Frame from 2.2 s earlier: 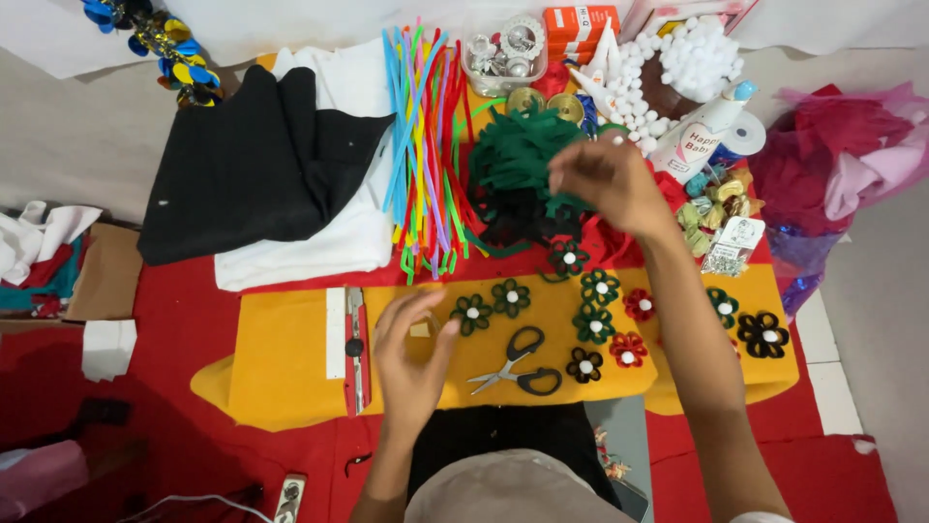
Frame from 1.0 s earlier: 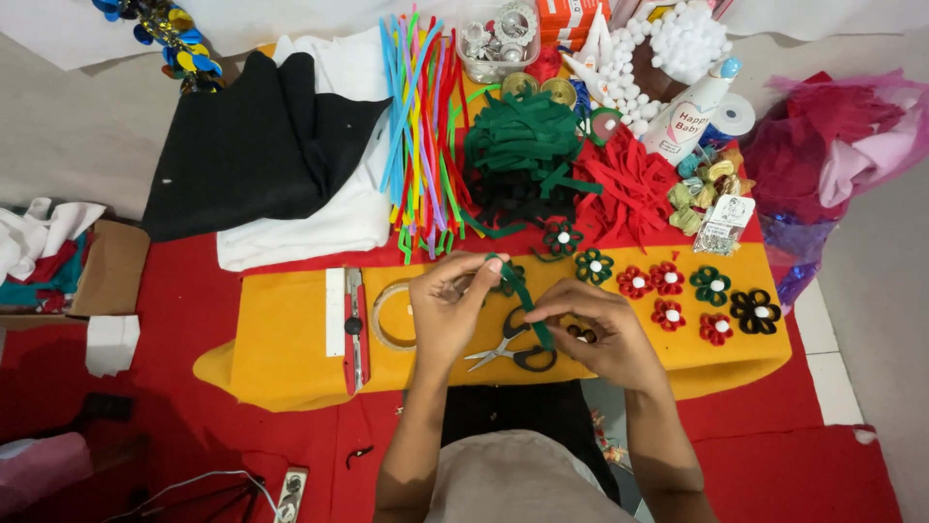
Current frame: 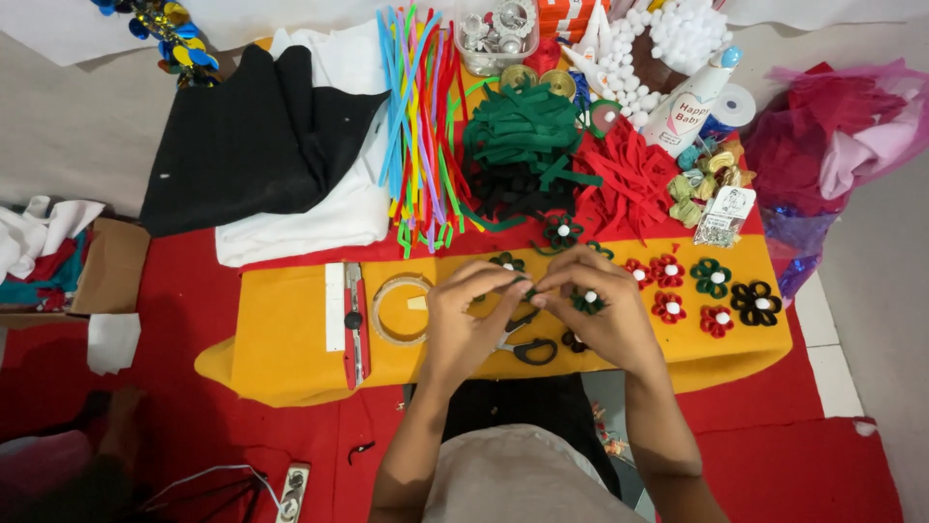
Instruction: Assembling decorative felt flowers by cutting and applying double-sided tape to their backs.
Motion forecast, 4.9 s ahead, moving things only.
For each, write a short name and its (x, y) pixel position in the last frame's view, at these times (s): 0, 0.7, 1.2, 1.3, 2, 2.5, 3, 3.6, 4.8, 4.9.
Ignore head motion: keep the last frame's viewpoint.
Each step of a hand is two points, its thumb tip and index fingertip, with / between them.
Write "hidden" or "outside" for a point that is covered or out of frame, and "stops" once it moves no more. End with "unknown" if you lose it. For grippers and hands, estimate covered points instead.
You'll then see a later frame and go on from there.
black-handled scissors: (518, 346) (510, 340) (560, 373) (585, 368) (538, 328) (541, 375) (506, 344) stops
green felt strip: (528, 292) (523, 274) (488, 263) (492, 267) (517, 288) (499, 274) (485, 274) (505, 287) (525, 282) (526, 283)
left hand: (520, 283)/(531, 276) (502, 255)/(506, 247) (466, 247)/(466, 243) (473, 251)/(478, 247) (499, 269)/(507, 266) (472, 267)/(470, 260) (464, 274)/(459, 264) (490, 293)/(485, 284) (500, 279)/(497, 273) (504, 282)/(501, 275)
right hand: (536, 299)/(533, 293) (530, 345)/(526, 329) (544, 417)/(541, 351) (616, 433)/(545, 344) (574, 381)/(502, 356) (548, 389)/(536, 349) (530, 357)/(513, 314) (526, 292)/(529, 284) (548, 287)/(550, 284) (552, 288)/(554, 287)

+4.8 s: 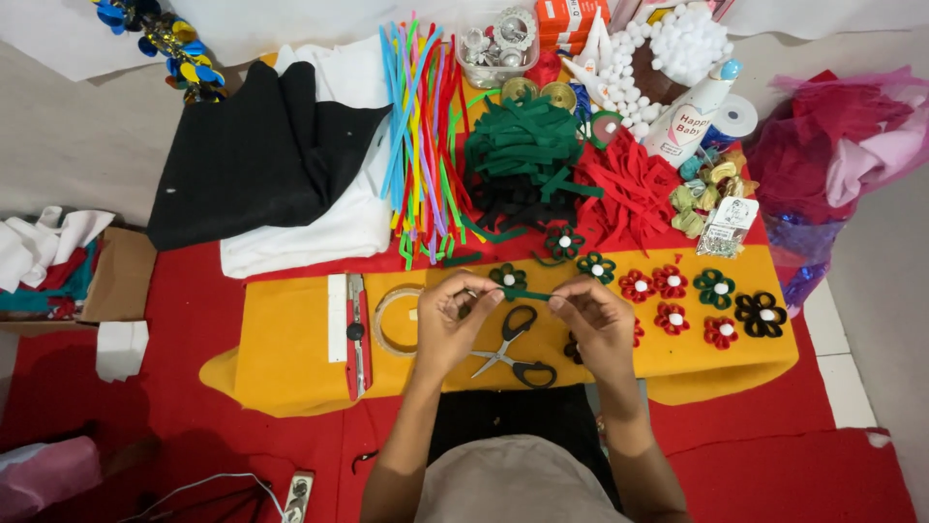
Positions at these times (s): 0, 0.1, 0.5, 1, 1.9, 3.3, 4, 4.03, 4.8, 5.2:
black-handled scissors: (509, 354) (509, 354) (509, 354) (509, 354) (509, 354) (506, 360) (554, 404) (559, 405) (575, 358) (571, 356)
roll of yellow double-sided tape: (405, 320) (405, 320) (405, 320) (405, 320) (405, 320) (405, 320) (405, 320) (405, 320) (406, 323) (472, 353)
green felt strip: (527, 295) (528, 297) (534, 334) (531, 338) (524, 327) (497, 330) (506, 337) stops
left hand: (502, 293)/(498, 287) (505, 296)/(502, 289) (529, 325)/(531, 315) (526, 330)/(527, 312) (521, 324)/(516, 321) (480, 328)/(490, 327) (498, 335)/(493, 327) (497, 335)/(493, 327) (432, 347)/(390, 292) (489, 404)/(455, 312)
right hand: (550, 300)/(552, 297) (554, 301)/(555, 300) (536, 316)/(532, 314) (530, 319)/(529, 315) (534, 326)/(534, 318) (535, 371)/(516, 344) (583, 421)/(566, 379) (585, 420)/(570, 378) (592, 386)/(591, 333) (549, 390)/(571, 344)

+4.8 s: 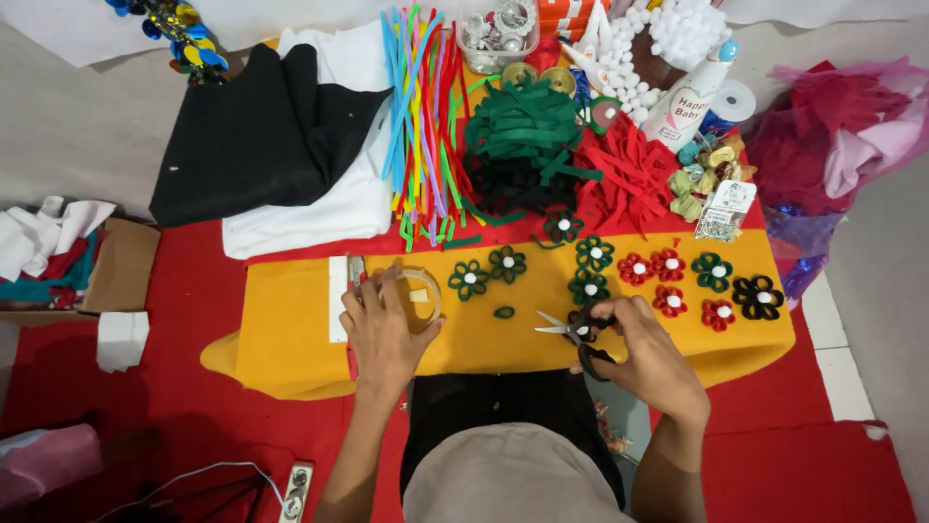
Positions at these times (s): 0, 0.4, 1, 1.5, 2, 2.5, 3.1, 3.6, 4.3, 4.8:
black-handled scissors: (575, 333) (571, 329) (561, 311) (561, 272) (572, 309) (569, 343) (565, 340) (575, 303) (549, 341) (560, 168)
roll of yellow double-sided tape: (408, 301) (473, 320) (497, 338) (499, 335) (487, 364) (495, 364) (497, 366) (416, 320) (405, 307) (405, 307)
small piece of yellow tape: hidden hidden hidden hidden hidden hidden (518, 319) (535, 279) (503, 323) (489, 299)
left hand: (433, 326)/(391, 270) (490, 373)/(457, 282) (512, 387)/(495, 298) (507, 383)/(498, 318) (489, 409)/(492, 322) (496, 416)/(497, 324) (497, 418)/(499, 325) (434, 352)/(427, 305) (494, 324)/(497, 327) (477, 299)/(477, 302)
right hand: (591, 363)/(590, 311) (549, 366)/(571, 321) (518, 313)/(532, 304) (520, 286)/(527, 272) (560, 356)/(569, 313) (558, 395)/(577, 352) (559, 380)/(587, 351) (573, 328)/(591, 319) (572, 356)/(575, 335) (577, 198)/(589, 156)

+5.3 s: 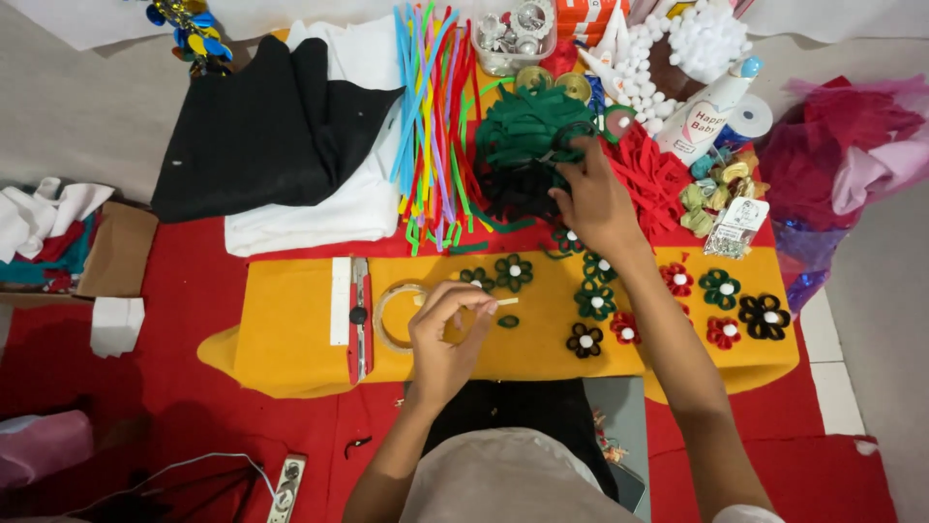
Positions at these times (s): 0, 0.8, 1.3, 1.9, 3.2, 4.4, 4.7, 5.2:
green felt strip: (508, 321) (508, 321) (535, 319) (535, 308) (522, 317) (514, 323) (521, 331) (528, 347)
small piece of yellow tape: (507, 302) (566, 297) (582, 303) hidden hidden hidden hidden hidden
left hand: (493, 302)/(496, 304) (497, 325)/(500, 311) (524, 325)/(530, 318) (535, 321)/(528, 313) (530, 327)/(528, 325) (517, 331)/(524, 330) (526, 340)/(525, 344) (532, 361)/(517, 356)
right hand: (553, 195)/(561, 171) (571, 297)/(570, 298) (589, 304)/(587, 305) (545, 319)/(545, 320) (534, 321)/(534, 323) (526, 340)/(537, 326) (536, 331)/(535, 333) (537, 340)/(535, 347)

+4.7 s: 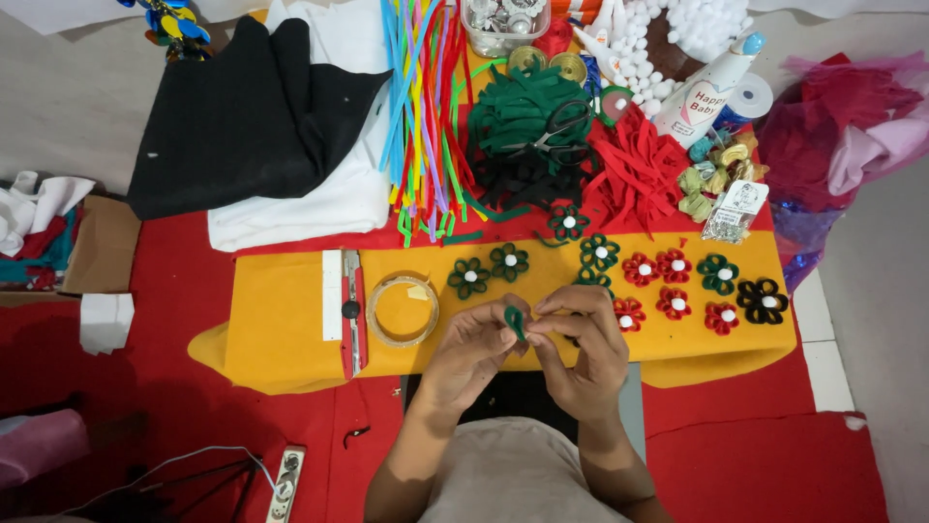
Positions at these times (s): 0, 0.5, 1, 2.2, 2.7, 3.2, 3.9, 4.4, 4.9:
green felt strip: (515, 321) (523, 337) (529, 338) (540, 315) (535, 321) (517, 321) (506, 316) stops
left hand: (521, 329)/(520, 334) (528, 351)/(512, 346) (533, 353)/(524, 346) (519, 308)/(530, 309) (520, 308)/(537, 315) (523, 330)/(519, 306) (510, 330)/(508, 305) (490, 337)/(478, 299) (440, 321)/(436, 299)
right hand: (531, 321)/(530, 323) (532, 330)/(531, 338) (535, 333)/(531, 323) (552, 316)/(551, 306) (544, 324)/(535, 323) (534, 331)/(514, 317) (548, 330)/(539, 317) (549, 239)/(546, 229) (547, 185)/(542, 179)

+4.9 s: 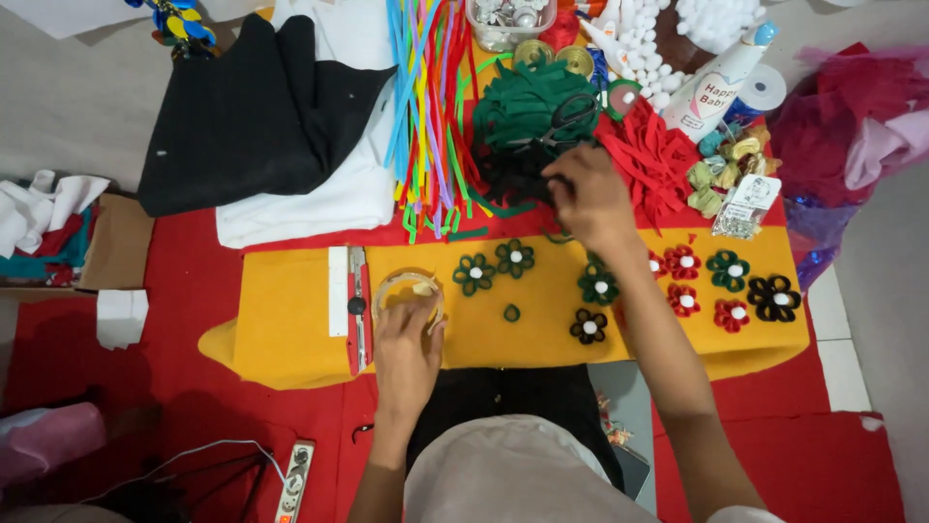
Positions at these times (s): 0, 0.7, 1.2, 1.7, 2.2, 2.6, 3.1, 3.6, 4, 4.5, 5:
long green felt strip: hidden hidden hidden hidden (583, 68) (542, 215) (545, 248) (531, 267) (531, 284) (531, 280) (508, 256)
left hand: (444, 322)/(440, 300) (442, 322)/(442, 308) (442, 321)/(442, 304) (442, 324)/(441, 298) (445, 310)/(432, 289) (533, 275)/(515, 230) (531, 303)/(531, 299) (521, 296)/(530, 285) (528, 289)/(543, 293) (535, 308)/(536, 303) (510, 284)/(506, 273)
right hand: (552, 184)/(547, 178) (583, 203)/(578, 201) (581, 207)/(577, 198) (528, 106)/(544, 86) (593, 75)/(595, 84) (539, 226)/(545, 216) (559, 213)/(573, 217) (557, 250)/(551, 259) (548, 271)/(531, 272) (541, 267)/(539, 239) (574, 159)/(570, 147)

